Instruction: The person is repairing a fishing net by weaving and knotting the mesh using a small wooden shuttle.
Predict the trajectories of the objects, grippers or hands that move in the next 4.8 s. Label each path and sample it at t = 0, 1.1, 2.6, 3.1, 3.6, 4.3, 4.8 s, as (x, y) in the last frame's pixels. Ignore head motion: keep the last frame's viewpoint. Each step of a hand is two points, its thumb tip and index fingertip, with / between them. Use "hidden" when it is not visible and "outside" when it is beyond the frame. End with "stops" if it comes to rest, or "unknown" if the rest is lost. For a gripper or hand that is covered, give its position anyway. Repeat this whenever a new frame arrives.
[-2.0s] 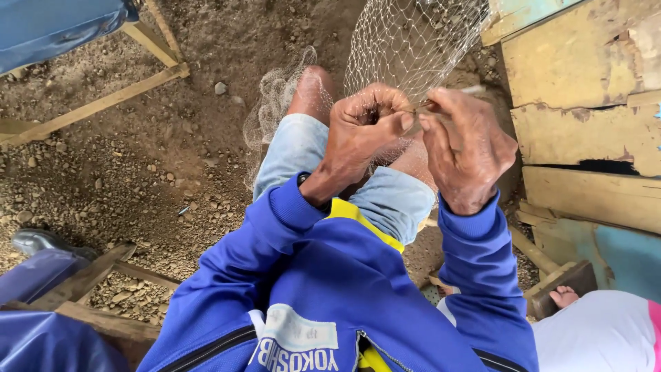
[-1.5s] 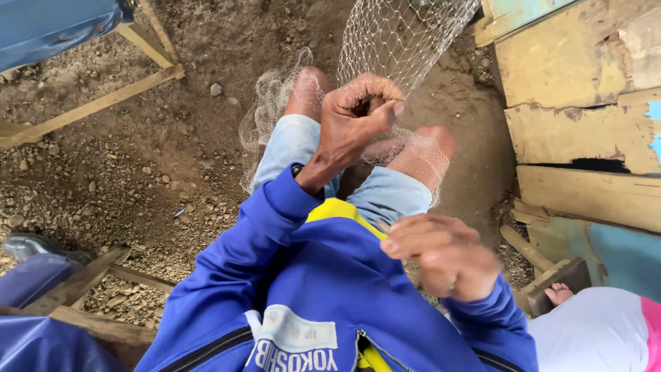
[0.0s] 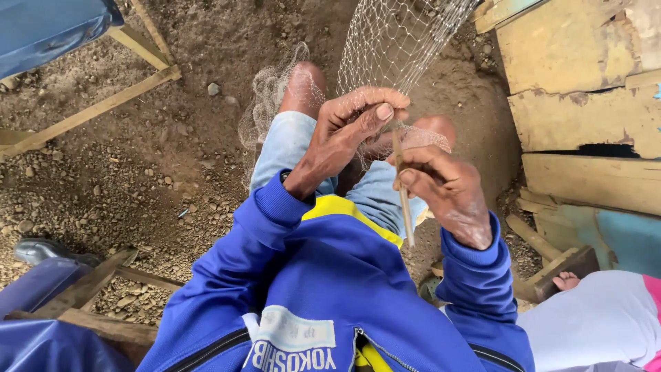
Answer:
white mesh fishing net: (382, 62) (391, 60) (383, 57) (364, 49) (377, 50) (382, 57) (381, 57)
small wooden netting shuttle: (403, 186) (414, 117) (398, 113) (611, 13) (529, 84) (411, 185) (419, 142)
left hand: (388, 111)/(405, 102) (400, 119)/(404, 107) (385, 100)/(380, 110) (373, 99)/(377, 95) (389, 107)/(393, 91) (387, 104)/(394, 94) (391, 106)/(400, 104)
right hand: (399, 174)/(400, 158) (420, 108)/(422, 106) (412, 109)/(414, 105) outside unknown

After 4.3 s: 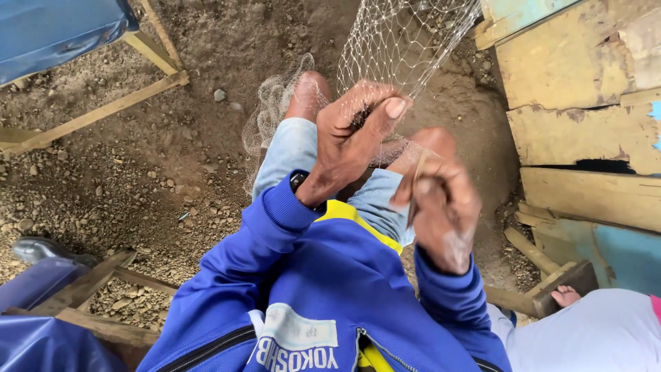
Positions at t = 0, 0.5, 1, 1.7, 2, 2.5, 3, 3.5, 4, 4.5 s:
small wooden netting shuttle: (415, 186) (423, 145) (530, 240) (472, 144) (461, 128) (457, 121) (457, 120) (434, 113) (567, 143) (545, 91)
left hand: (395, 107)/(400, 97) (397, 108)/(406, 107) (395, 111)/(399, 111) (410, 136)/(409, 117) (396, 117)/(402, 114) (402, 112)/(403, 100) (403, 102)/(402, 94) (402, 107)/(407, 106) (402, 102)/(404, 99) (398, 112)/(397, 112)
right hand: (423, 185)/(413, 172) (414, 140)/(413, 132) (580, 279)/(550, 243) (439, 129)/(439, 125) (450, 105)/(442, 105) (447, 93)/(439, 92) (440, 95)/(429, 96) (428, 125)/(421, 110) (629, 73)/(602, 89) (598, 0)/(585, 7)

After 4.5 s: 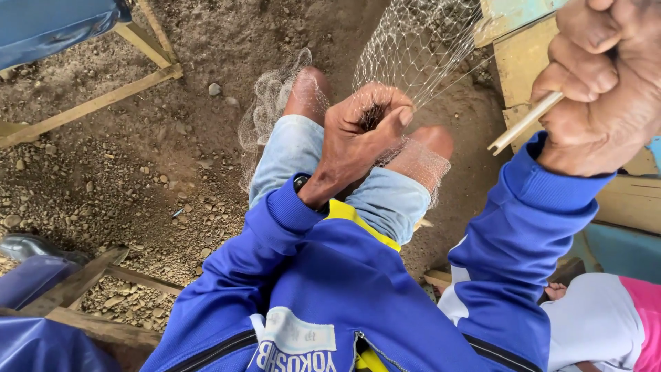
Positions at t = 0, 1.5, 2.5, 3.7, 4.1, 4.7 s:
white mesh fishing net: (403, 64) (405, 50) (425, 63) (422, 56) (415, 45) (421, 50)
small wooden netting shuttle: (560, 95) (415, 216) (440, 120) (590, 310) (613, 226) (575, 75)
left hand: (409, 113)/(408, 113) (398, 93)/(406, 107) (415, 107)/(420, 124) (420, 106)/(422, 99) (408, 94)/(414, 91) (409, 99)/(418, 98)
right hand: (619, 5)/(605, 11) (409, 226)/(390, 171) (428, 114)/(446, 95) outside/(651, 331) outside (552, 60)/(548, 68)

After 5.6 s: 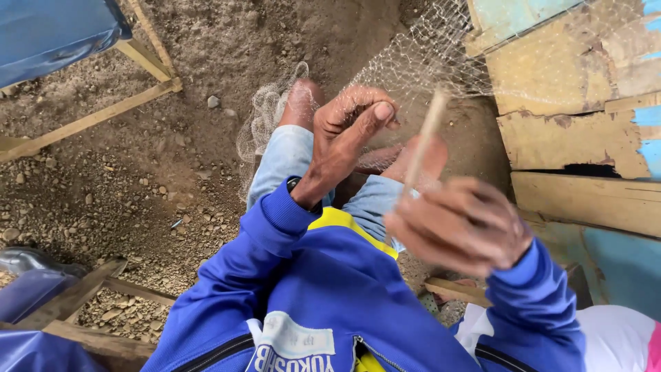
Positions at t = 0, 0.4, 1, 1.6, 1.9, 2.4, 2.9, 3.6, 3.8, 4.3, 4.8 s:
white mesh fishing net: (405, 68) (410, 80) (408, 91) (416, 94) (426, 93) (424, 94) (420, 87) (412, 71) (405, 69) (405, 71) (410, 68)
small wooden netting shuttle: (418, 160) (419, 208) (419, 256) (420, 263) (405, 254) (351, 250) (326, 226) (444, 122) (439, 121) (436, 119) (395, 186)
left hand: (386, 108)/(394, 112) (393, 120)/(398, 120) (395, 136)/(398, 133) (414, 146)/(419, 134) (417, 147)/(424, 136) (411, 144)/(415, 139) (409, 136)/(411, 133) (415, 118)/(409, 118) (412, 119)/(408, 117) (410, 121)/(404, 121) (411, 116)/(411, 114)

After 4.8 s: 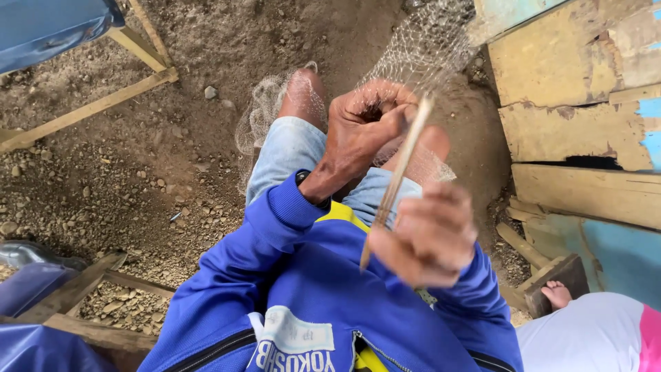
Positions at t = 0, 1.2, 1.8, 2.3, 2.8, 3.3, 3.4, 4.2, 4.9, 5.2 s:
white mesh fishing net: (413, 62) (408, 92) (408, 94) (403, 85) (405, 86) (413, 80) (407, 76) (407, 66) (397, 68) (390, 69)
small wooden netting shuttle: (396, 184) (368, 226) (367, 225) (408, 235) (396, 257) (319, 223) (334, 215) (441, 119) (409, 259) (388, 249)
left hand: (413, 112)/(413, 110) (406, 140)/(407, 133) (404, 139)/(405, 134) (402, 134)/(405, 124) (410, 142)/(417, 132) (406, 132)/(405, 126) (407, 126)/(404, 129) (419, 125)/(412, 121) (412, 122)/(408, 112) (405, 118)/(408, 107)
right hand: (393, 228)/(395, 231) (370, 209)/(360, 208) (367, 208)/(356, 208) (411, 215)/(404, 208) (394, 251)/(380, 239) (318, 227)/(300, 199) (352, 208)/(333, 184) (435, 114)/(441, 97) (381, 251)/(378, 244) (388, 233)/(378, 224)

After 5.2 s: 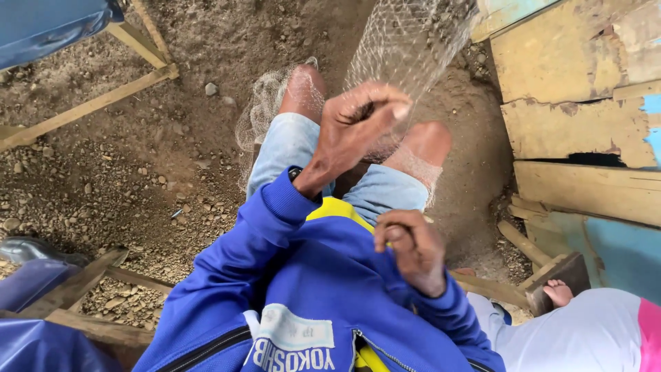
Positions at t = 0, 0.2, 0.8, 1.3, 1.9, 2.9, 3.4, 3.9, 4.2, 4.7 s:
white mesh fishing net: (393, 60) (385, 48) (393, 61) (404, 68) (396, 65) (415, 73) (393, 68) (402, 67) (394, 67) (391, 65)
small wooden netting shuttle: (390, 244) (429, 195) (411, 166) (417, 128) (422, 121) (463, 117) (627, 79) (497, 137) (423, 171) (425, 153)
left hand: (408, 110)/(411, 99) (393, 89)/(406, 81) (400, 101)/(414, 89) (409, 120)/(417, 108) (407, 122)/(413, 114) (421, 134)/(427, 122) (399, 126)/(404, 117) (416, 137)/(410, 109) (393, 119)/(401, 110) (395, 114)/(404, 104)
right hand: (391, 228)/(380, 219) (441, 192)/(433, 183) (411, 135)/(410, 132) (435, 106)/(434, 106) (473, 110)/(461, 107) (457, 120)/(457, 113) outside (415, 225)/(407, 205) (420, 172)/(413, 164) (422, 150)/(422, 141)

